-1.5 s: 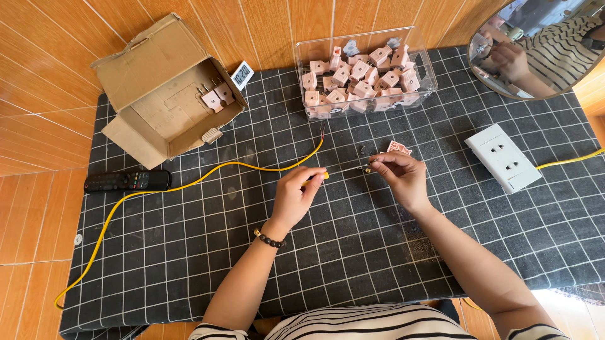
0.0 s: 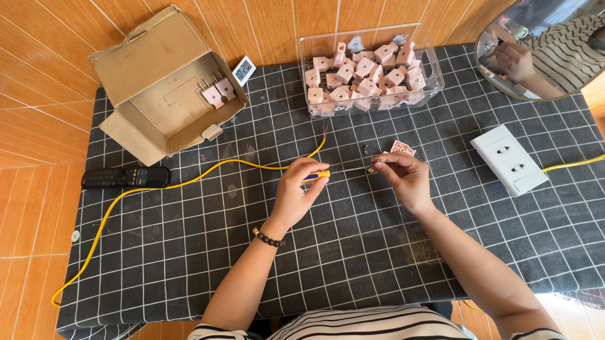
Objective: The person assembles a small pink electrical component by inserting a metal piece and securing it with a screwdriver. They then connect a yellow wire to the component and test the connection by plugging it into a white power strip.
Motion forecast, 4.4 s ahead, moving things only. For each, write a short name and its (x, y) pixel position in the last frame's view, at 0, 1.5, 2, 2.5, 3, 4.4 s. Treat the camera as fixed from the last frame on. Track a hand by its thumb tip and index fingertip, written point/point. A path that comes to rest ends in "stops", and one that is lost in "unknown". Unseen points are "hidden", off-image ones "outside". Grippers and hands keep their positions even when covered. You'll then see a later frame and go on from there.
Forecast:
long yellow wire: (194, 180) (194, 180) (194, 180) (194, 180) (194, 186) (206, 203)
left hand: (326, 176)/(328, 165) (325, 173)/(329, 172) (318, 176)/(316, 169) (312, 169)/(308, 165) (297, 171)/(307, 158) (336, 191)/(343, 192)

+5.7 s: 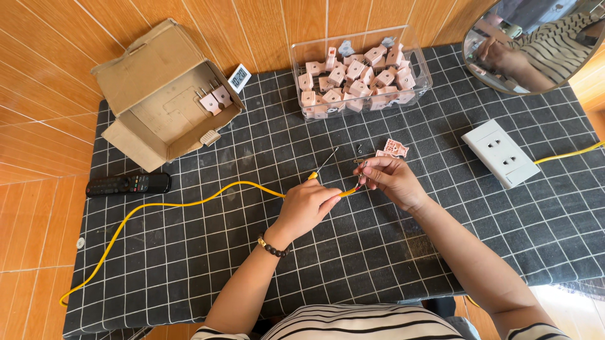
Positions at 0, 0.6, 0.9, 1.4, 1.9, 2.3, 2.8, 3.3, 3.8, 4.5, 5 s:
yellow-handled screwdriver: (314, 175) (314, 175) (312, 180) (310, 169) (319, 176) (319, 176) (320, 178) (323, 176) (325, 177) (326, 179) (322, 184)
long yellow wire: (203, 201) (204, 213) (203, 215) (208, 217) stops
left hand: (336, 198)/(342, 192) (332, 191)/(334, 187) (314, 189)/(314, 173) (314, 170)/(306, 167) (316, 176)/(317, 171) (315, 178)/(317, 174) (317, 180)/(319, 175) (318, 181)/(324, 176) (322, 183)/(327, 177) (322, 182)/(329, 179) (316, 180)/(320, 165)
right hand: (364, 169)/(360, 166) (364, 171)/(358, 168) (371, 161)/(365, 158) (373, 156)/(367, 152) (373, 156)/(368, 153) (372, 160)/(368, 156) (372, 159)/(368, 156) (367, 161)/(366, 158) stops

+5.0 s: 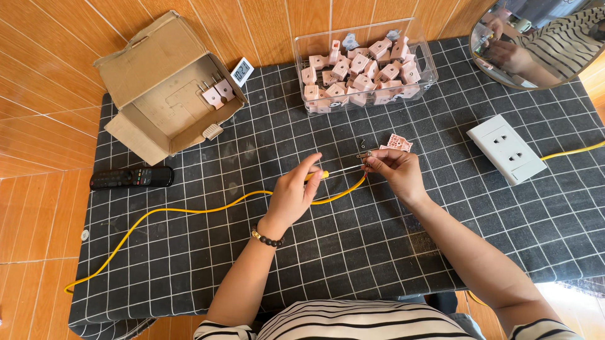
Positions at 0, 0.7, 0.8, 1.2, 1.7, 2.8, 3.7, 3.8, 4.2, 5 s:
yellow-handled screwdriver: (323, 175) (324, 169) (315, 164) (307, 169) stops
metal plug prong: (365, 164) (367, 162) (368, 161) (371, 160) (350, 132) (365, 144) stops
left hand: (318, 172)/(322, 158) (322, 174)/(328, 168) (313, 167)/(317, 159) (336, 187)/(336, 182) (337, 186)/(337, 188) (337, 197)/(340, 194) (336, 196)/(337, 192) (335, 194)/(336, 189) stops
right hand: (367, 158)/(367, 154) (369, 154)/(368, 151) (370, 153)/(369, 151) (375, 152)/(372, 149) (369, 158)/(367, 147) (375, 150)/(374, 150) stops

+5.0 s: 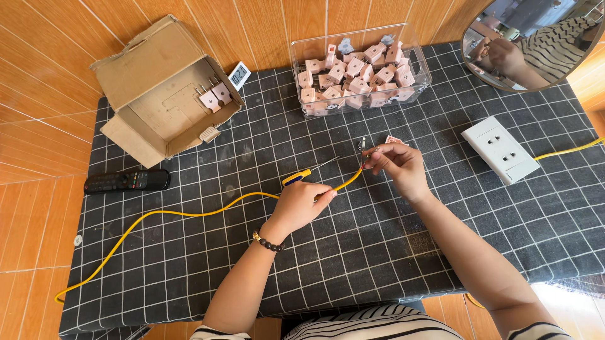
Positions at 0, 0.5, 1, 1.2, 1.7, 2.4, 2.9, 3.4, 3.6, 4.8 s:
left hand: (334, 194)/(333, 190) (330, 192)/(330, 188) (332, 193)/(330, 189) (332, 193)/(331, 190) (333, 192)/(333, 190) (310, 180)/(313, 170) (306, 164)/(296, 158) (312, 169)/(313, 169) (313, 169)/(314, 171) (309, 167)/(311, 172)
right hand: (374, 153)/(372, 153) (372, 156)/(371, 155) (373, 154)/(367, 153) (375, 152)/(370, 152) (372, 150)/(369, 150) (371, 154)/(366, 153) (370, 155)/(365, 154) (370, 154)/(364, 154) (368, 156)/(363, 156) (364, 163)/(360, 162)

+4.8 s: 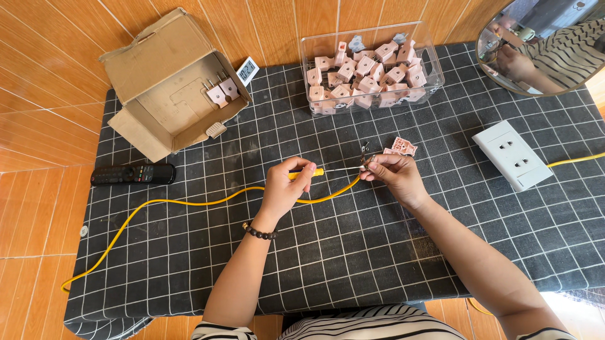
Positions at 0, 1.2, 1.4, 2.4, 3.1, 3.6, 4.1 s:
yellow-handled screwdriver: (318, 172) (320, 172) (319, 173) (322, 170) (325, 171) (325, 173) (303, 160)
left hand: (313, 166)/(316, 171) (317, 170)/(319, 169) (316, 171)/(318, 171) (319, 173)/(327, 173) (321, 175)/(327, 173) (320, 177)/(330, 179) (302, 164)/(305, 156)

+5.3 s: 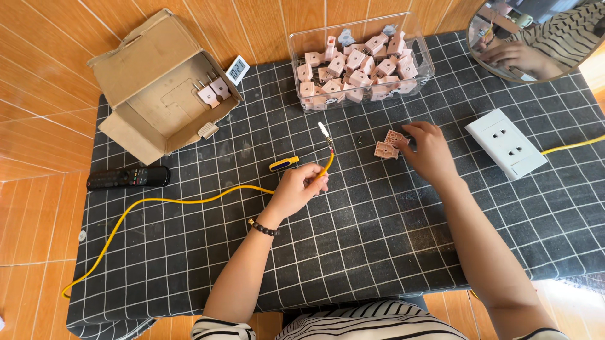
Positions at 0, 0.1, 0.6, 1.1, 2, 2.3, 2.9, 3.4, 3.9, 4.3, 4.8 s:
long yellow wire: (198, 202) (199, 202) (204, 217) (209, 231) (207, 238) (207, 239) (207, 231) (200, 223) (204, 224) (203, 222) (199, 223)
metal plug prong: (322, 128) (332, 133) (344, 150) (361, 158) (358, 156) (360, 155) (354, 158) (354, 153) (354, 149) (345, 157) hidden
metal plug prong: (327, 135) (335, 140) (349, 155) (366, 159) (365, 159) (365, 158) (362, 159) (346, 181) (360, 151) (355, 159) (346, 175)
pink plug casing half: (396, 139) (394, 138) (383, 139) (364, 156) (361, 160) (363, 159) (359, 162) (344, 181) (358, 160) (354, 164) (345, 176)
left hand: (326, 179)/(329, 176) (327, 178)/(332, 178) (337, 186)/(342, 184) (343, 190)/(347, 187) (339, 191)/(341, 187) (342, 192)/(344, 188) (342, 188)/(342, 179) (339, 178)/(341, 171) (346, 191)/(352, 186) (344, 184)/(344, 181) (337, 176)/(339, 168)
right hand: (400, 142)/(405, 129) (396, 140)/(401, 127) (383, 144)/(384, 136) (362, 165)/(357, 147) (356, 164)/(351, 153) (359, 161)/(354, 152) (354, 164)/(351, 157) (339, 185)/(337, 176) (360, 153)/(352, 151) (351, 161)/(345, 157) (337, 179)/(333, 172)

